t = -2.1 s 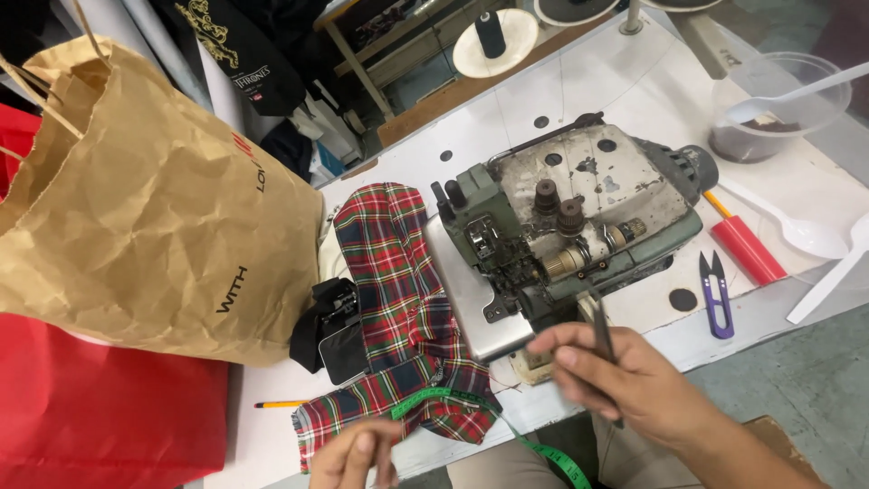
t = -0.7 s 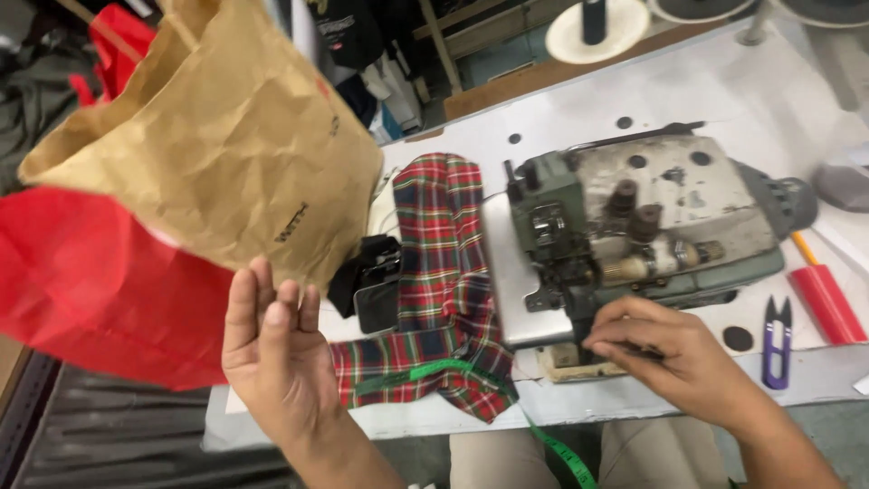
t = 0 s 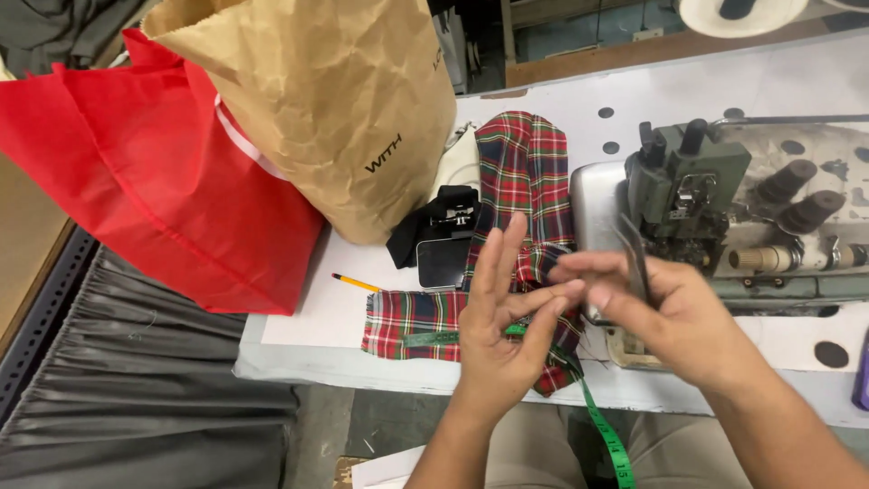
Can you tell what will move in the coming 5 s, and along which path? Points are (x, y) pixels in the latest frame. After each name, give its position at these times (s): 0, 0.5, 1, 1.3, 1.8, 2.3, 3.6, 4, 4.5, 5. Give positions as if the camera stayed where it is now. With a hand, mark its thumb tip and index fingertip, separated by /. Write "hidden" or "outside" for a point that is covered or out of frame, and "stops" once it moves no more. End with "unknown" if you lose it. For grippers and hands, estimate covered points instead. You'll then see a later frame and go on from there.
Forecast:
metal tweezers: (637, 269) (796, 301) (815, 249) (821, 248) (846, 285) (825, 289) (782, 238) (770, 221) (760, 217) (675, 388)
left hand: (560, 305)/(495, 234) (662, 261)/(578, 183) (683, 200)/(697, 184) (692, 201)/(704, 178) (699, 219)/(710, 214) (679, 241)/(726, 171) (679, 204)/(682, 198) (683, 192)/(694, 181) (695, 191)/(695, 189) (541, 243)/(536, 258)
right hand: (590, 293)/(564, 267) (687, 269)/(690, 260) (754, 199)/(750, 192) (752, 194)/(749, 194) (735, 245)/(733, 243) (714, 258)/(712, 250) (744, 207)/(743, 197) (732, 200)/(728, 191) (718, 201)/(714, 185) (682, 362)/(651, 297)

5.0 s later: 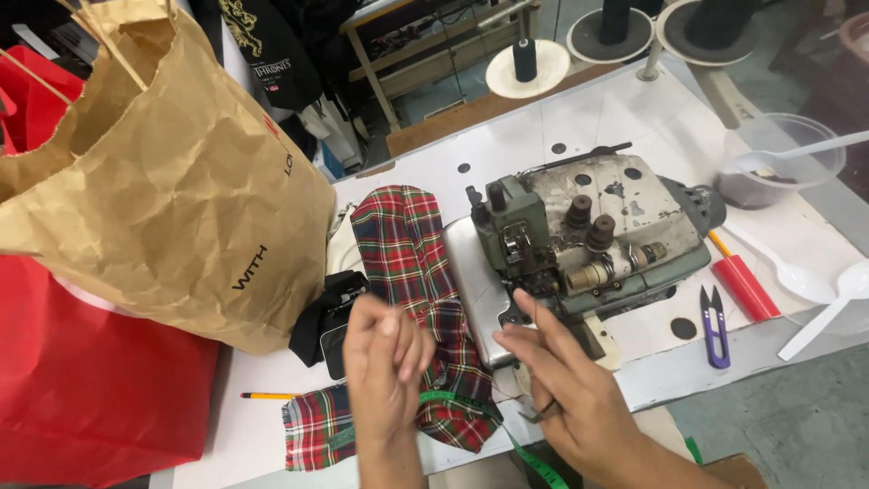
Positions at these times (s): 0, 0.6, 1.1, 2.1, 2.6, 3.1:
metal tweezers: (546, 410) (561, 317) (550, 285) (583, 271) (642, 277) (542, 371)
left hand: (395, 316)/(394, 330) (414, 433)/(416, 441) (404, 439)/(405, 442) (421, 387)/(425, 387) unknown
right hand: (551, 381)/(501, 335) (515, 323)/(489, 294) (534, 264)/(535, 250) (574, 245)/(573, 255) (592, 256)/(590, 245) (494, 379)/(489, 387)

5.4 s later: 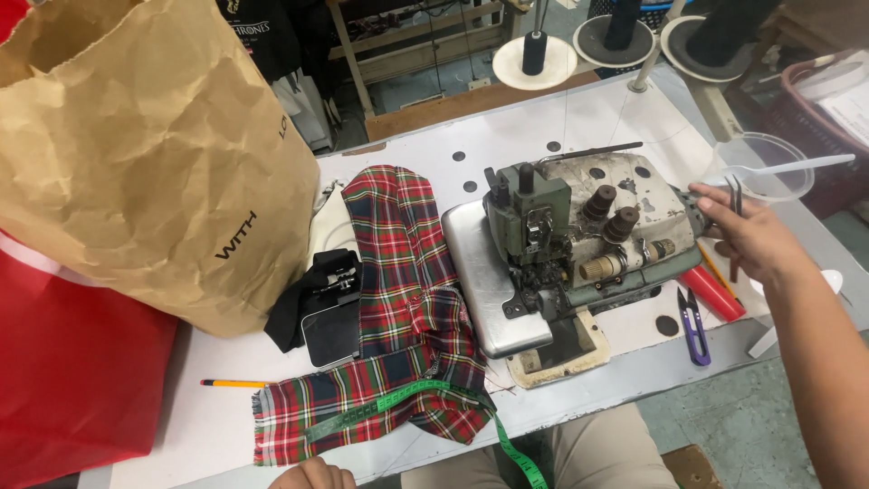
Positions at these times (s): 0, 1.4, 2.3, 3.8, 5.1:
metal tweezers: (736, 217) (781, 210) (653, 383) (569, 441) (534, 366)
left hand: outside (522, 353)/(452, 287) (538, 342)/(543, 325) (528, 346)/(545, 348) (483, 355)/(503, 349)
right hand: (698, 206)/(689, 188) (736, 193)/(744, 199) (598, 384)/(582, 367) (561, 432)/(551, 438) (548, 340)/(549, 350)

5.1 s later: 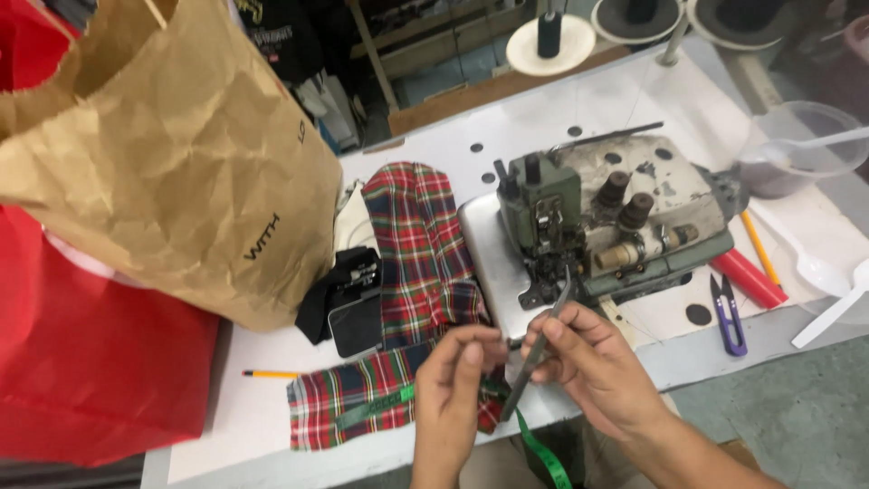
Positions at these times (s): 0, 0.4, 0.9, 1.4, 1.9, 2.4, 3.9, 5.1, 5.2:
metal tweezers: (535, 353) (537, 283) (520, 289) (509, 358) (514, 361) (515, 363) (519, 300) stops
left hand: (476, 342)/(500, 337) (511, 323)/(524, 317) (486, 304)/(487, 298) (520, 272)/(540, 276) (540, 277)/(551, 283) (543, 277)/(550, 280) (521, 258)/(540, 260) stops
right hand: (549, 327)/(550, 337) (542, 278)/(529, 287) (521, 289)/(510, 292) (516, 342)/(523, 355) (520, 344)/(517, 352) (522, 341)/(525, 355) (535, 274)/(526, 282) (532, 273)/(522, 279) (532, 273)/(520, 277)

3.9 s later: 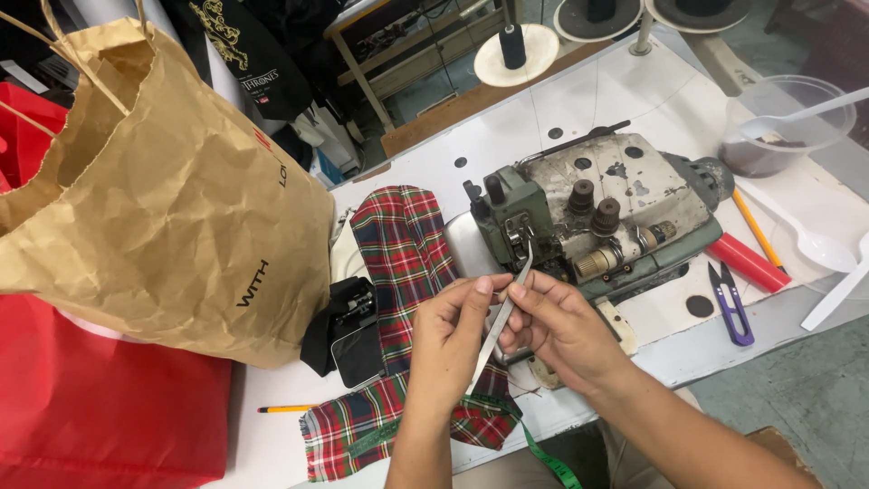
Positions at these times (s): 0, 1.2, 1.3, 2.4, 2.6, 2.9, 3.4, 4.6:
metal tweezers: (501, 318) (500, 319) (499, 319) (505, 317) (518, 338) (533, 360) (518, 320) (515, 319)
left hand: (488, 281)/(511, 279) (487, 279)/(511, 279) (486, 279)/(511, 278) (517, 236)/(521, 237) (486, 231)/(488, 234) (477, 239)/(483, 241) (515, 244)/(520, 229) (514, 239)/(519, 238)
right hand: (514, 291)/(507, 299) (511, 289)/(503, 296) (511, 290)/(501, 294) (514, 287)/(511, 306) (521, 311)/(518, 331) (530, 327)/(536, 347) (523, 285)/(521, 309) (517, 286)/(518, 307)

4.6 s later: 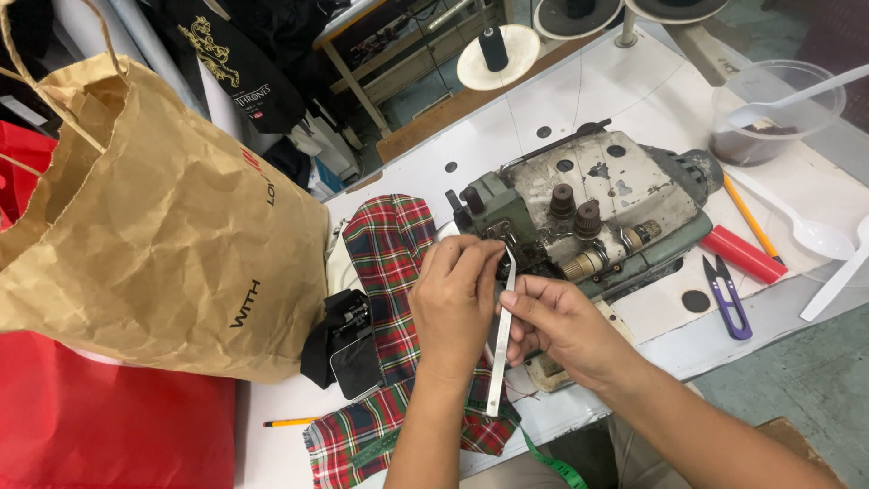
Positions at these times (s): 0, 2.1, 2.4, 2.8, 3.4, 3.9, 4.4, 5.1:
metal tweezers: (504, 330) (612, 407) (630, 486) (682, 378) outside (707, 424) (711, 376) (612, 438)
left hand: (496, 251)/(500, 250) outside/(487, 468) (534, 366)/(552, 327) (301, 487)/outside outside (443, 395)/(421, 363) (442, 393)/(361, 362) (517, 409)/(428, 360)
right hand: (504, 296)/(506, 317) (575, 426)/(579, 435) outside (651, 394)/(635, 388) outside (677, 429)/(660, 408) (687, 379)/(678, 363) (604, 456)/(591, 424)

